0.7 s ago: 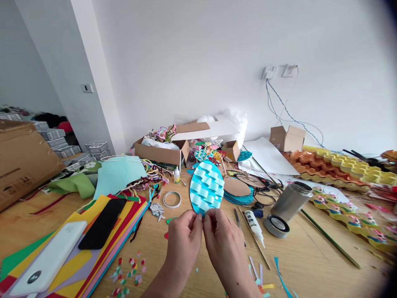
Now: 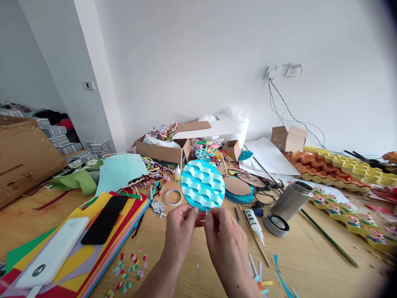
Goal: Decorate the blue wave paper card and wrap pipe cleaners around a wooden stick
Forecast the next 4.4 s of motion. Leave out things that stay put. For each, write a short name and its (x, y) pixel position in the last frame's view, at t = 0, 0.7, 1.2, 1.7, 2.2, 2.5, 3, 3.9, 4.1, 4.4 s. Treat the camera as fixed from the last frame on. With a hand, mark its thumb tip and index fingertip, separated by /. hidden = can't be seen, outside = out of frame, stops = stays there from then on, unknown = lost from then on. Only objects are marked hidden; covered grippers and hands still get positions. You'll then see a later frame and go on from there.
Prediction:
round blue wave paper card: (202, 185) (205, 186) (203, 185) (213, 192) (210, 194) (206, 193) (202, 183) (211, 192) (211, 194) (213, 196)
left hand: (202, 206)/(206, 211) (204, 211)/(204, 211) (203, 209)/(203, 208) (207, 213)/(208, 216) (195, 209)/(199, 213) (189, 205)/(193, 208) (203, 206)/(206, 208) (208, 212)/(208, 217) (210, 213)/(210, 221) (212, 216)/(211, 224)
right hand: (209, 215)/(209, 223) outside outside (297, 292)/outside (237, 213)/(228, 218) (228, 211)/(223, 218) (208, 207)/(203, 211) (213, 213)/(208, 216) (213, 214)/(209, 219) (213, 215)/(210, 224)

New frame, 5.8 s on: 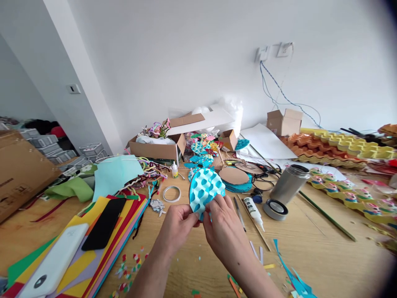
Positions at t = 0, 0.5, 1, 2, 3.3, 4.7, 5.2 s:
round blue wave paper card: (207, 193) (207, 193) (207, 192) (208, 193) (200, 194) (202, 237) (200, 252)
left hand: (206, 212)/(208, 218) (205, 210)/(207, 216) (201, 212)/(204, 220) (201, 212)/(204, 220) (195, 209)/(198, 214) (185, 229)/(184, 238) (185, 238)/(185, 244)
right hand: (210, 210)/(206, 219) (208, 209)/(205, 217) (208, 210)/(205, 218) (207, 211)/(206, 219) (218, 223)/(221, 235) unknown

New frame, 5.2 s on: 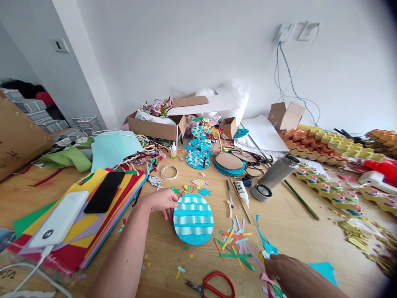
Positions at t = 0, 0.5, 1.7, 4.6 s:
round blue wave paper card: (194, 219) (194, 219) (198, 194) (174, 169)
left hand: (182, 208)/(181, 213) (180, 207)/(180, 212) (181, 189)/(181, 191) (153, 173)/(155, 162)

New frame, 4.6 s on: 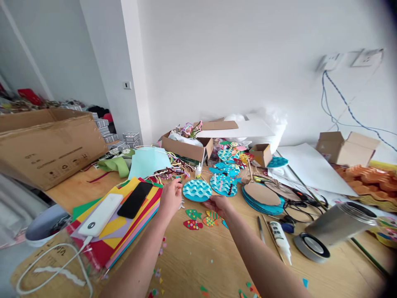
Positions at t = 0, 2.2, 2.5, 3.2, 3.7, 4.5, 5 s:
light blue paper sheet: (149, 161) (147, 156) (145, 153) (143, 155) (143, 155) (135, 153) (135, 153)
dark brown pipe cleaner: hidden hidden hidden (177, 156) (177, 144) (178, 136) (190, 137)
left hand: (178, 190)/(181, 180) (156, 170)/(154, 159) (153, 162)/(152, 157) (159, 168)/(162, 159) (161, 168)/(165, 162) (173, 163)/(173, 158) (176, 161)/(175, 159)

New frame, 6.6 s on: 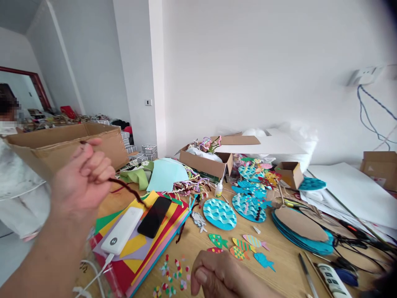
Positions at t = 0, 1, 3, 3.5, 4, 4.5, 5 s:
dark brown pipe cleaner: (127, 187) (156, 202) (174, 183) stops
dark brown pipe cleaner: hidden hidden hidden (194, 173) (191, 174) (193, 174) (207, 150)
left hand: (95, 149)/(101, 144) (145, 163)/(152, 162) (190, 164)/(190, 163) unknown
right hand: (198, 256)/(197, 283) (196, 170)/(198, 168) (190, 162)/(189, 160) (190, 166)/(191, 164) (188, 172)/(188, 169) (191, 177)/(191, 173) (205, 152)/(205, 149)

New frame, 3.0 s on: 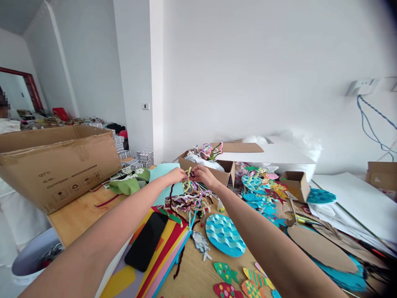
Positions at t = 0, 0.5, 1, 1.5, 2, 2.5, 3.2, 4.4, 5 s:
dark brown pipe cleaner: (171, 195) (170, 196) (169, 197) (169, 197) (168, 197) (161, 188) (137, 264) outside outside
dark brown pipe cleaner: hidden (195, 184) (191, 185) (193, 184) (210, 157) (221, 176) hidden hidden outside
yellow-green pipe cleaner: (188, 176) (188, 177) (188, 178) (187, 179) (188, 181) (190, 189) stops
right hand: (190, 171)/(189, 169) (190, 176)/(190, 173) (188, 182)/(188, 179) (191, 188)/(190, 183) (207, 160)/(207, 156) (238, 163)/(234, 165) (336, 290)/outside outside outside

